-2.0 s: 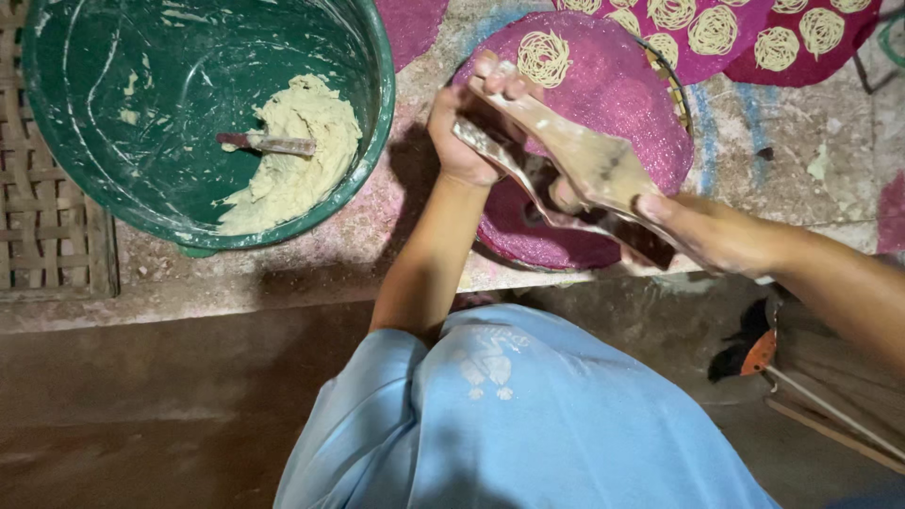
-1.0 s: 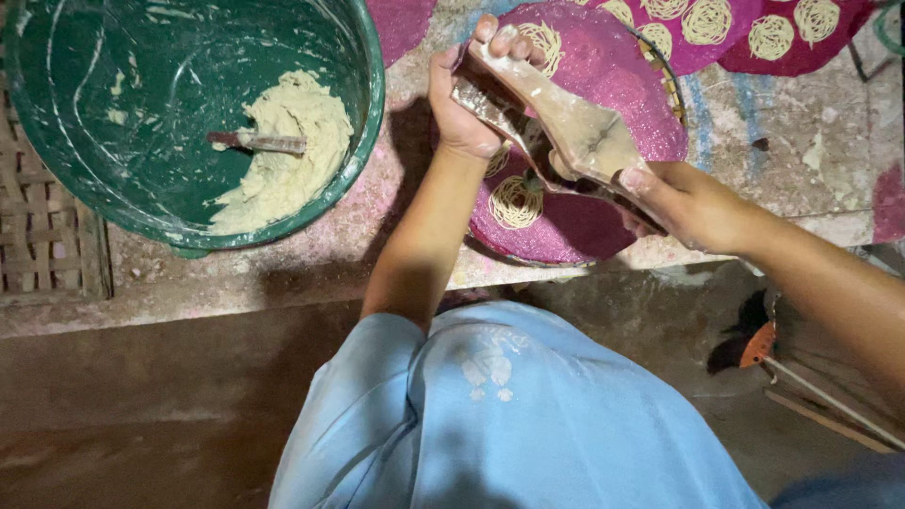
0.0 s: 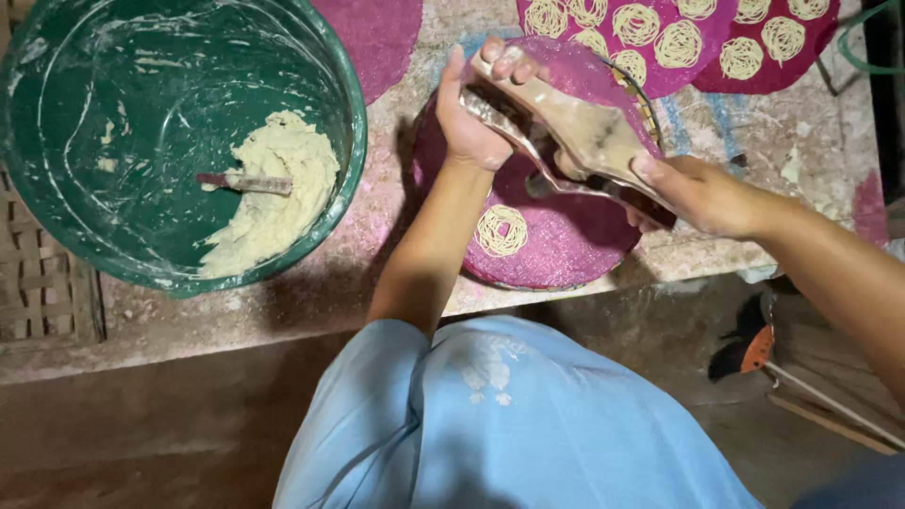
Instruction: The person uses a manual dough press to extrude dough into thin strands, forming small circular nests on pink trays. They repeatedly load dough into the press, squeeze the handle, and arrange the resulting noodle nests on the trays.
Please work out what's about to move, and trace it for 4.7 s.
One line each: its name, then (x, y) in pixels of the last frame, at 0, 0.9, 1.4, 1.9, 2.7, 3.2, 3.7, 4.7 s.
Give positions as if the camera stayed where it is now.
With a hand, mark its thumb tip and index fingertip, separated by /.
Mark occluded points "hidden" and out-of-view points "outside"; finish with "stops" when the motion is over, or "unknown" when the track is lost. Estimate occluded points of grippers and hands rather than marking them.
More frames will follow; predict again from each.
wooden dough press: (577, 141) (580, 109) (583, 98) (604, 216) (587, 215) (606, 190) (642, 170) (638, 179)
left hand: (448, 42)/(488, 64) (462, 26)/(496, 40) (506, 109)/(507, 107) (484, 106)/(521, 137) (487, 112)/(512, 145) (536, 141)/(568, 165) (565, 185)/(555, 171) (568, 75)/(568, 107)
right hand: (641, 164)/(637, 214) (641, 135)/(640, 163) (639, 131)/(631, 165) (665, 234)/(634, 283) (642, 241)/(646, 284) (666, 225)/(663, 253) (694, 222)/(684, 254) (692, 204)/(690, 243)

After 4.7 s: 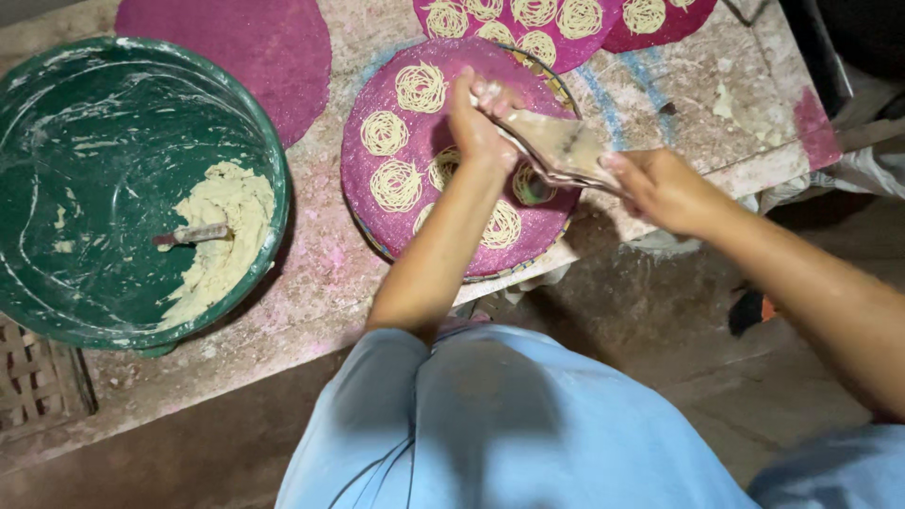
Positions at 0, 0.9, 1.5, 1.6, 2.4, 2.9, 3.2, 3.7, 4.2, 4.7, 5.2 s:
wooden dough press: (554, 148) (603, 96) (358, 383) (326, 396) (72, 236) (62, 266) (60, 266) (35, 254) (112, 248) (11, 221) (25, 194)
small wooden spatula: (192, 235) (192, 235) (192, 235) (192, 235) (184, 184) (262, 190) (291, 230) (263, 292) (159, 220) (1, 211) (156, 205)
left hand: (465, 67)/(474, 97) (523, 147)/(516, 105) (361, 366)/(402, 319) (324, 384)/(362, 340) (118, 276)/(126, 264) (104, 272)/(45, 254) (100, 268)/(43, 250) (70, 261)/(23, 240) (142, 277)/(103, 227) (60, 229)/outside (84, 218)/outside
right hand: (605, 160)/(620, 198) (658, 130)/(649, 152) (442, 370)/(419, 274) (355, 400)/(389, 344) (198, 199)/(177, 176) (266, 196)/(262, 189) (302, 240)/(308, 234) (264, 299)/(229, 291) (160, 219)/(163, 217) (63, 242)/outside (161, 230)/(133, 201)

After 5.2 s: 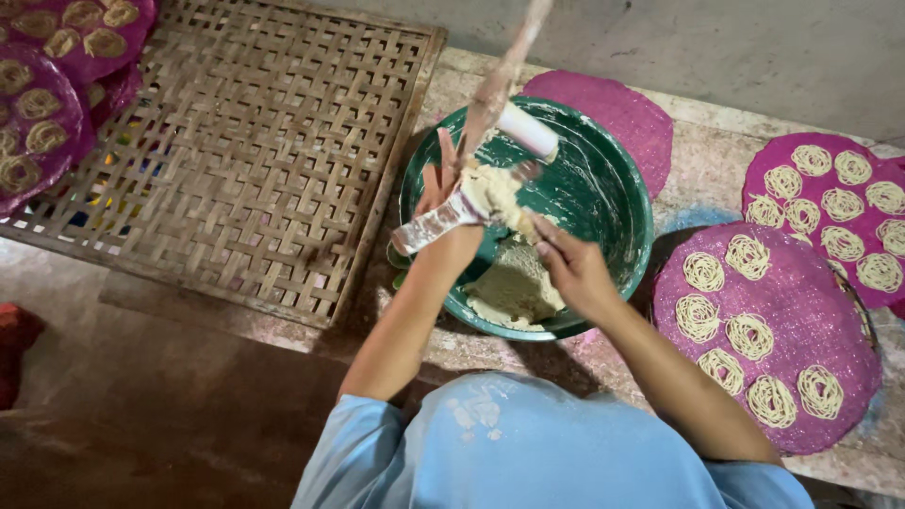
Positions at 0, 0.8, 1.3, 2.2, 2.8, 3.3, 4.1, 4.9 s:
wooden dough press: (478, 173) (486, 210) (498, 228) (472, 176) (473, 168) (472, 176) (517, 220) (777, 416)
small wooden spatula: (526, 223) (522, 236) (515, 235) (504, 234) (603, 185) (591, 160) hidden (538, 264)
left hand: (488, 206)/(462, 144) (486, 252)/(485, 221) (505, 269)/(507, 220) (483, 194)/(479, 158) (456, 221)/(452, 196) (462, 227)/(469, 217) (514, 288)/(521, 259) (767, 424)/(784, 408)
right hand: (539, 247)/(531, 216) (593, 240)/(574, 230) (532, 260)/(526, 251) (530, 268)/(521, 224) (619, 216)/(612, 201) (620, 186)/(608, 159) (625, 273)/(640, 195) (868, 498)/(903, 408)

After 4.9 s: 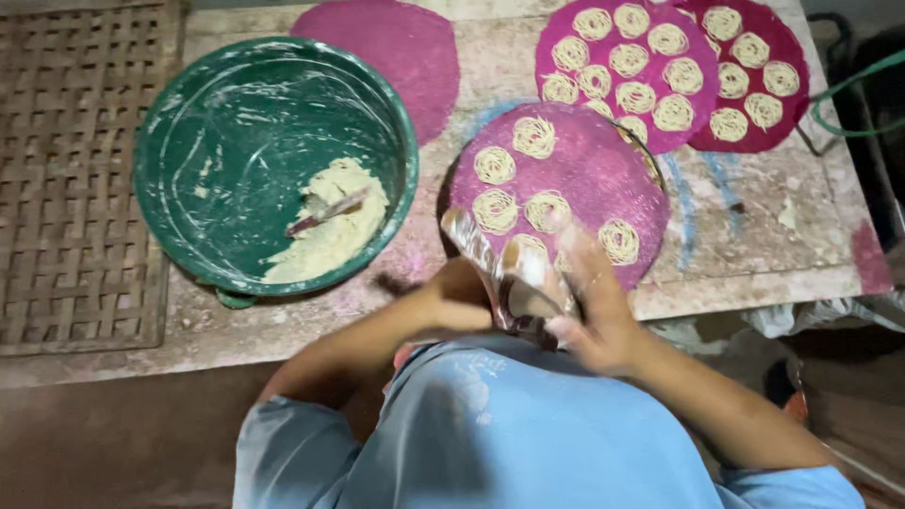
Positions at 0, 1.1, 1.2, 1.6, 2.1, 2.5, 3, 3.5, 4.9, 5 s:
wooden dough press: (512, 280) (738, 229) (726, 227) (663, 228) (638, 236) (712, 209) (657, 203) (564, 199) (542, 156) (539, 154)
round pink mesh sheet: (559, 206) (547, 185) (545, 184) (544, 212) (554, 222) (554, 225) (527, 193) stops
round woven bamboo tray: (560, 209) (544, 192) (542, 193) (541, 224) (549, 232) (548, 234) (521, 203) stops
left hand: (514, 291)/(543, 270) (454, 234)/(436, 212) (459, 238)/(438, 213) (443, 201)/(433, 178) (466, 202)/(446, 175) (464, 262)/(460, 248) (459, 251)/(427, 217) (471, 128)/(504, 92) (456, 100)/(498, 108) (469, 149)/(493, 158)
right hand: (569, 326)/(585, 234) (707, 331)/(697, 272) (701, 329)/(689, 271) (696, 323)/(642, 278) (730, 292)/(636, 288) (782, 286)/(676, 255) (731, 268)/(635, 253) (642, 215)/(608, 267) (599, 170)/(596, 211) (600, 172)/(593, 210)

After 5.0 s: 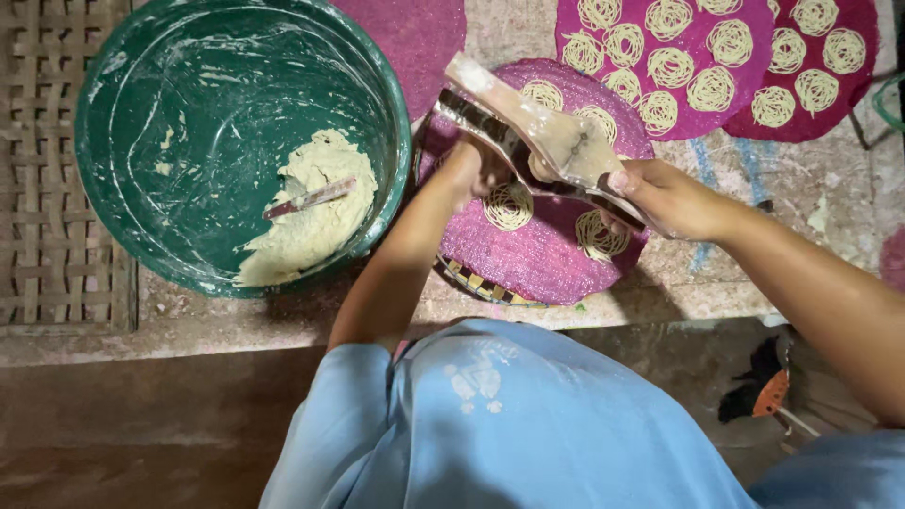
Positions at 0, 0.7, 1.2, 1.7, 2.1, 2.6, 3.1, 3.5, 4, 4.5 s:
wooden dough press: (552, 144) (608, 228) (602, 207) (602, 196) (597, 189) (564, 221) (512, 226) (503, 217) (520, 190) (542, 163)
left hand: (472, 123)/(499, 133) (485, 125)/(537, 124) (488, 114)/(517, 136) (488, 102)/(518, 122) (530, 171)/(554, 178) (452, 163)/(486, 148) (385, 158)/(423, 176) (373, 147)/(415, 166) (425, 141)/(475, 147) (442, 240)/(433, 201)
right hand: (619, 175)/(606, 212) (683, 246)/(645, 292) (663, 231)/(663, 273) (664, 220)/(668, 255) (657, 221)/(647, 247) (642, 241)/(617, 280) (573, 234)/(582, 266) (563, 231)/(573, 262) (584, 212)/(578, 211) (601, 202)/(581, 212)

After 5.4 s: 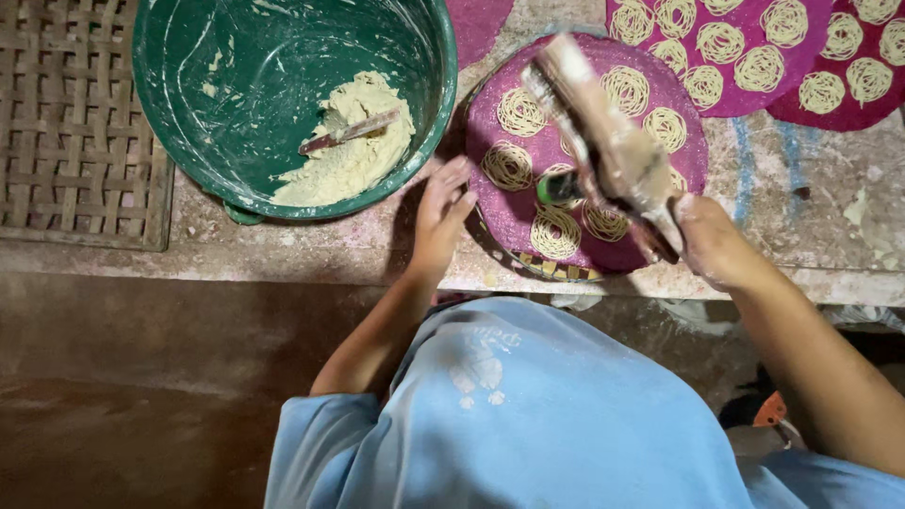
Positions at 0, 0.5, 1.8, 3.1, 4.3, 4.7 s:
wooden dough press: (611, 156) (522, 183) (544, 156) (766, 280) stops
round pink mesh sheet: (585, 151) (585, 151) (585, 151) (585, 151) (587, 156) (646, 141)
left hand: (471, 193)/(457, 156) (404, 103)/(442, 132) (471, 136)/(508, 153) (476, 119)/(471, 92) (479, 115)/(463, 100) (543, 82)/(540, 70)
right hand: (682, 200)/(644, 231) (586, 197)/(587, 193) (603, 174)/(606, 159) (707, 187)/(717, 176) (698, 162)/(711, 166) (770, 149)/(783, 132)

